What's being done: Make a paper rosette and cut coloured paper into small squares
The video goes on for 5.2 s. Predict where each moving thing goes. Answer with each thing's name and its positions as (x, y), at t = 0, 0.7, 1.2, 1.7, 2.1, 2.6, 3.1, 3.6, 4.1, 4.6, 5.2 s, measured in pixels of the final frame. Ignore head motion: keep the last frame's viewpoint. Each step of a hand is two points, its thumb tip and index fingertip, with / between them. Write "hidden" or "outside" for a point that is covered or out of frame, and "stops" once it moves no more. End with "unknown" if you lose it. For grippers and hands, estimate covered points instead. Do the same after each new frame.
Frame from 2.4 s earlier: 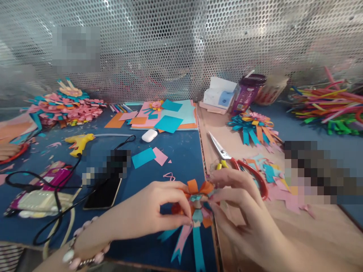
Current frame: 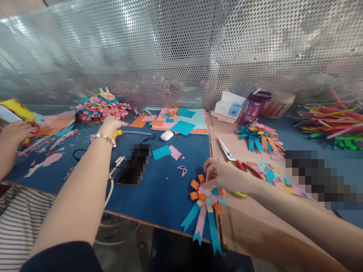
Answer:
yellow hot glue gun: (117, 134) (128, 118) (134, 109) (199, 116) (216, 123) (210, 145) (220, 142) (220, 138) (244, 133) (215, 140) (206, 151)
small pink paper outline cutout: hidden hidden hidden hidden (188, 131) (178, 132) (182, 144) (187, 155) (183, 146) (180, 137) (176, 134)
right hand: (204, 187)/(208, 185) (202, 189)/(207, 185) (186, 137)/(186, 143) (192, 113)/(189, 117) (206, 125)/(204, 125) (202, 150)/(197, 148) (201, 149)/(199, 146) (197, 150)/(197, 149) (217, 137)/(225, 138) (202, 148)/(202, 150) (196, 157)/(198, 167)

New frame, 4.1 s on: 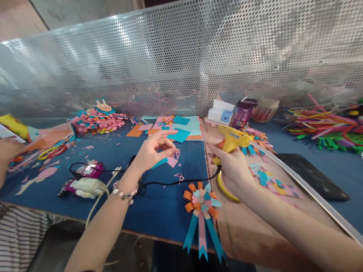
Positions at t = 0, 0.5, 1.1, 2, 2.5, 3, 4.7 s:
yellow hot glue gun: (233, 140) (206, 148) (198, 158) (198, 158) (199, 157) (199, 157) (103, 149)
small pink paper outline cutout: (177, 154) (175, 146) (171, 143) (170, 143) (171, 143) (170, 142) (144, 126)
left hand: (178, 150)/(177, 133) (174, 142)/(171, 130) (170, 141)/(167, 131) (170, 141)/(170, 137) (170, 141)/(170, 137) (168, 140)/(169, 137) (140, 123)/(137, 118)
right hand: (209, 144)/(217, 145) (195, 156)/(196, 157) (190, 164)/(193, 174) (190, 165)/(197, 176) (191, 163)/(197, 174) (190, 167)/(196, 178) unknown

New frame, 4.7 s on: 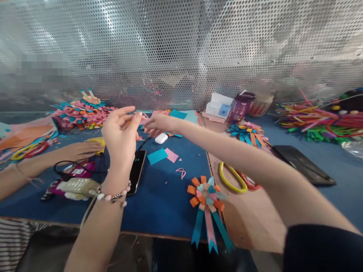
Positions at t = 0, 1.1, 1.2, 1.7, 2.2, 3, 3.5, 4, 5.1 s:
orange, teal and pink paper rosette: (206, 196) (210, 190) (211, 187) (215, 183) (214, 183) (216, 180) (217, 181) stops
small pink paper outline cutout: (144, 117) (206, 164) (210, 170) (217, 179) (220, 183) (218, 168) stops
left hand: (141, 113)/(136, 108) (203, 158)/(202, 152) (207, 162)/(206, 155) (215, 173)/(216, 166) (215, 174)/(217, 163) (215, 175)/(223, 171) (215, 178)/(224, 172) stops

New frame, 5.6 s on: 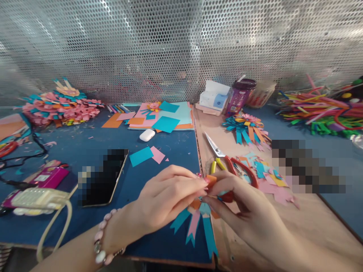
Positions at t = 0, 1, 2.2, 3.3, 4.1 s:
left hand: (199, 192)/(208, 186) (198, 191)/(208, 179) (197, 183)/(196, 183) (199, 183)/(198, 183) (198, 196)/(202, 182)
right hand: (210, 197)/(213, 202) (208, 194)/(219, 193) (199, 189)/(206, 177) (199, 193)/(202, 171) (201, 191)/(204, 170)

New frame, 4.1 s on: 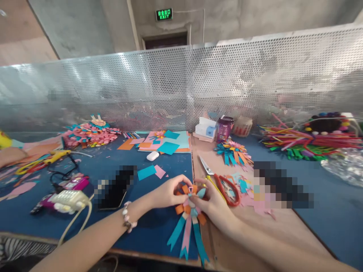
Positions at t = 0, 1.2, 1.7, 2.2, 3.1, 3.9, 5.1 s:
orange, teal and pink paper rosette: (191, 204) (179, 181) (178, 182) (178, 183) (177, 194) (180, 189) (177, 178)
left hand: (188, 199)/(192, 189) (176, 181)/(175, 166) (177, 182)/(176, 167) (176, 180)/(175, 166) (173, 173)/(178, 171) (178, 183)/(179, 172) (176, 175)/(174, 165)
right hand: (190, 194)/(194, 181) (180, 179)/(184, 162) (180, 179)/(182, 164) (180, 182)/(182, 166) (177, 188)/(182, 188) (183, 186)/(183, 184) (186, 177)/(186, 174)

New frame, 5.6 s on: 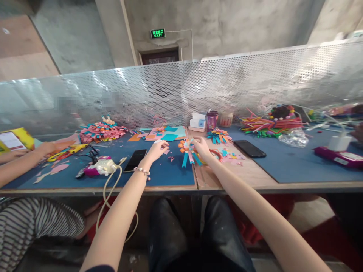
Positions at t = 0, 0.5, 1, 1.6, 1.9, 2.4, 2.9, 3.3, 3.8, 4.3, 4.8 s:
orange, teal and pink paper rosette: (188, 148) (188, 151) (188, 151) (185, 156) stops
small pink paper outline cutout: (171, 159) (170, 158) (170, 158) (172, 152) (174, 146) (176, 148) stops
left hand: (170, 148)/(170, 147) (176, 159)/(174, 158) (174, 157)/(171, 158) (174, 153)/(172, 152) (174, 147)/(174, 148) (175, 149)/(176, 148) stops
right hand: (192, 142)/(193, 139) (192, 143)/(193, 139) (191, 143)/(192, 139) (188, 145)/(189, 144) (178, 152)/(178, 149) (177, 152)/(178, 153) (179, 150)/(181, 152) (178, 151)/(181, 153) stops

